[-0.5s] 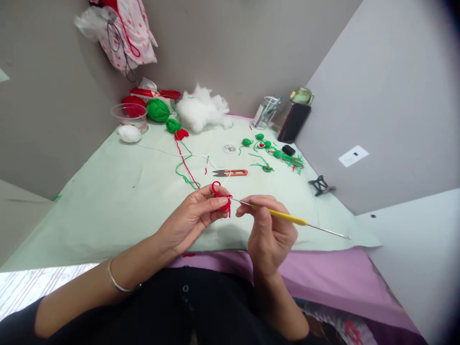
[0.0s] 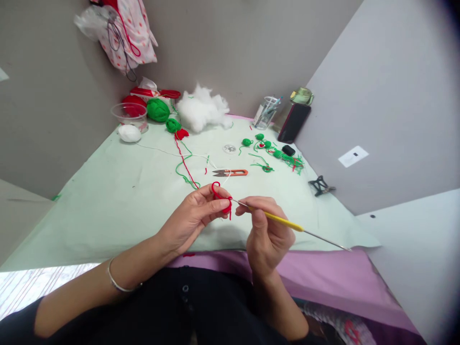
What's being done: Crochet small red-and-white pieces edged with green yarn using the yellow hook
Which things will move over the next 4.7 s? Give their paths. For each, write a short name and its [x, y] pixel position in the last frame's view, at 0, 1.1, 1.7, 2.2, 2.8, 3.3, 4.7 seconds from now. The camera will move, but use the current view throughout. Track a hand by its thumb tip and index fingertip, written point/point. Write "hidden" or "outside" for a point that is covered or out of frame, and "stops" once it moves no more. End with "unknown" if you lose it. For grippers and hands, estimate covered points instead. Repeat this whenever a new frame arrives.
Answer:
yellow crochet hook: [282, 221] [282, 206] [278, 216] [290, 213] [263, 222] [282, 217] [289, 205]
left hand: [235, 201]/[229, 201] [233, 202]/[235, 178] [236, 200]/[236, 180] [232, 196]/[235, 183] [234, 200]/[233, 173] [232, 200]/[235, 181] [233, 198]/[237, 187]
right hand: [255, 208]/[245, 203] [262, 204]/[251, 202] [253, 205]/[246, 202] [263, 204]/[253, 198] [239, 205]/[233, 199] [250, 209]/[239, 202] [270, 199]/[259, 197]

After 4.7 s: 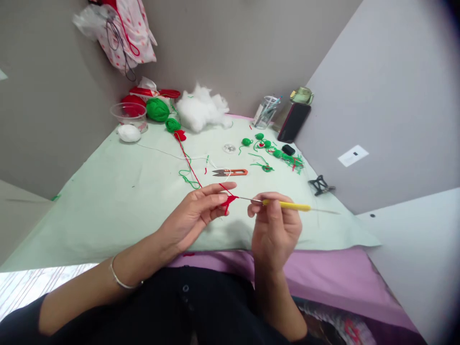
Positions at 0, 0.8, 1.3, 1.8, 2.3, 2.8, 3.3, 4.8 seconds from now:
yellow crochet hook: [289, 205] [244, 241] [280, 211] [276, 215] [285, 207] [283, 204] [277, 201] [287, 214]
left hand: [232, 198]/[237, 186] [235, 199]/[236, 180] [238, 202]/[239, 186] [240, 206]/[241, 189] [233, 197]/[235, 186] stops
right hand: [270, 199]/[259, 197] [234, 215]/[227, 207] [253, 202]/[244, 198] [252, 204]/[243, 201] [265, 200]/[255, 198] [263, 199]/[253, 196] [262, 200]/[249, 200] [263, 205]/[255, 199]

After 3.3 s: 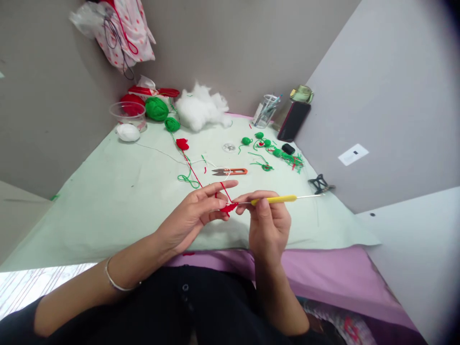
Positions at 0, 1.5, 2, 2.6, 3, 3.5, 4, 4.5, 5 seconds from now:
yellow crochet hook: [277, 199] [286, 212] [276, 205] [283, 222] [276, 226] [283, 228] [277, 231] [254, 239] [251, 248]
left hand: [231, 199]/[237, 182] [232, 196]/[235, 188] [234, 201]/[235, 184] [233, 201]/[233, 184] [233, 204]/[237, 191] [231, 203]/[237, 190] [226, 205]/[236, 200] [226, 207]/[241, 197] [240, 206]/[234, 178]
right hand: [262, 198]/[249, 199] [262, 204]/[254, 198] [257, 198]/[249, 195] [255, 211]/[246, 204] [249, 212]/[238, 206] [252, 214]/[242, 209] [246, 218]/[236, 212] [233, 216]/[224, 210] [237, 214]/[230, 206]

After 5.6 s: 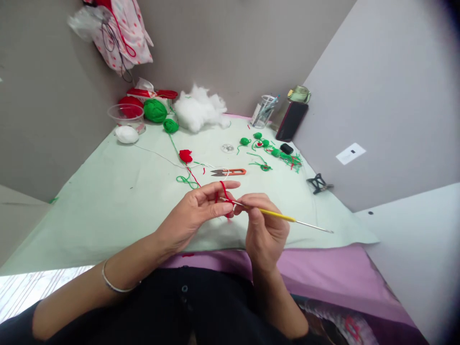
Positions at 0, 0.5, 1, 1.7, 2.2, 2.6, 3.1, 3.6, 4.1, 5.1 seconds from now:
yellow crochet hook: [277, 215] [272, 198] [254, 179] [230, 159] [218, 177] [222, 184] [216, 185] [210, 186] [203, 187] [205, 187]
small red crochet piece: [230, 208] [230, 215] [228, 180] [213, 156] [207, 162] [213, 164] [211, 166] stops
white yarn strand: [202, 165] [202, 165] [216, 202] [213, 191] [212, 197] [211, 197] [212, 197] [217, 187] [218, 185] [220, 183]
left hand: [237, 205]/[240, 185] [237, 210]/[245, 195] [236, 172]/[232, 177] [219, 147]/[214, 156] [220, 159]/[212, 160] [221, 162]/[224, 160] unknown
right hand: [251, 205]/[243, 202] [267, 193]/[258, 199] [223, 186]/[228, 176] [215, 158]/[219, 171] [221, 153]/[227, 164] [218, 153]/[225, 163] [220, 154]/[218, 164] [210, 168]/[207, 171] [214, 162]/[212, 166] [212, 164]/[214, 166]

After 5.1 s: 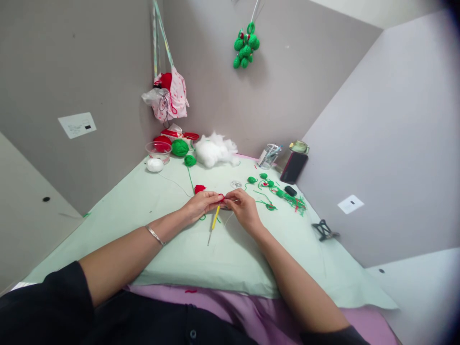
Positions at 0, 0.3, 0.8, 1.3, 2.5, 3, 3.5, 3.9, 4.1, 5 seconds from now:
yellow crochet hook: [215, 218] [214, 219] [215, 220] [212, 221] hidden [213, 217] [211, 217] [232, 206] [251, 197] [253, 240]
small red crochet piece: [221, 201] [221, 199] [219, 201] [218, 199] hidden [215, 198] [212, 198] [216, 198] [227, 200] [235, 223]
white yarn strand: [229, 218] [229, 218] [228, 217] [228, 218] hidden [226, 207] [184, 188] stops
right hand: [223, 199]/[225, 200] [225, 198]/[225, 200] [223, 200]/[226, 202] [224, 201]/[225, 203] [236, 200]/[232, 203] [227, 195]/[224, 207] [224, 202]/[217, 202] [224, 203]/[217, 201] [249, 194]/[238, 196] [236, 228]/[237, 225]

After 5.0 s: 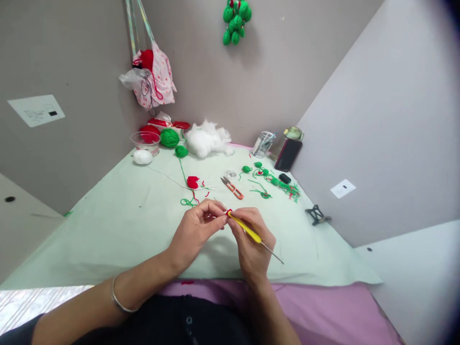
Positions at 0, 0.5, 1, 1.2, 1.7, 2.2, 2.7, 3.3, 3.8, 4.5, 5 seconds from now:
yellow crochet hook: [248, 230] [256, 224] [273, 254] [267, 249] [270, 238] [276, 234] [251, 217] [243, 218] [247, 221] [264, 255] [280, 249]
small red crochet piece: [229, 214] [240, 223] [257, 264] [246, 255] [257, 244] [265, 235] [240, 230] [232, 234] [233, 237] [236, 225] [240, 228]
small red yarn ball: [192, 182] [192, 182] [161, 200] [168, 197] stops
white yarn strand: [175, 181] [175, 181] [175, 181] [175, 181] [220, 171] [184, 120] [222, 199] [228, 210] [233, 212] [235, 209] [239, 212]
left hand: [230, 217]/[223, 222] [225, 213]/[225, 213] [168, 186]/[166, 190] [208, 199]/[205, 201] [226, 160]/[227, 160] [189, 118]/[187, 122] [226, 202]/[223, 206] [225, 205]/[221, 204] [235, 212]/[240, 218] [242, 219]/[244, 203] [247, 223]/[249, 208]
right hand: [230, 218]/[231, 215] [243, 221]/[246, 217] [262, 263]/[260, 254] [249, 254]/[246, 246] [259, 238]/[257, 234] [271, 231]/[269, 229] [239, 219]/[235, 210] [231, 221]/[230, 223] [231, 225]/[230, 227] [242, 229]/[241, 222] [251, 231]/[252, 224]

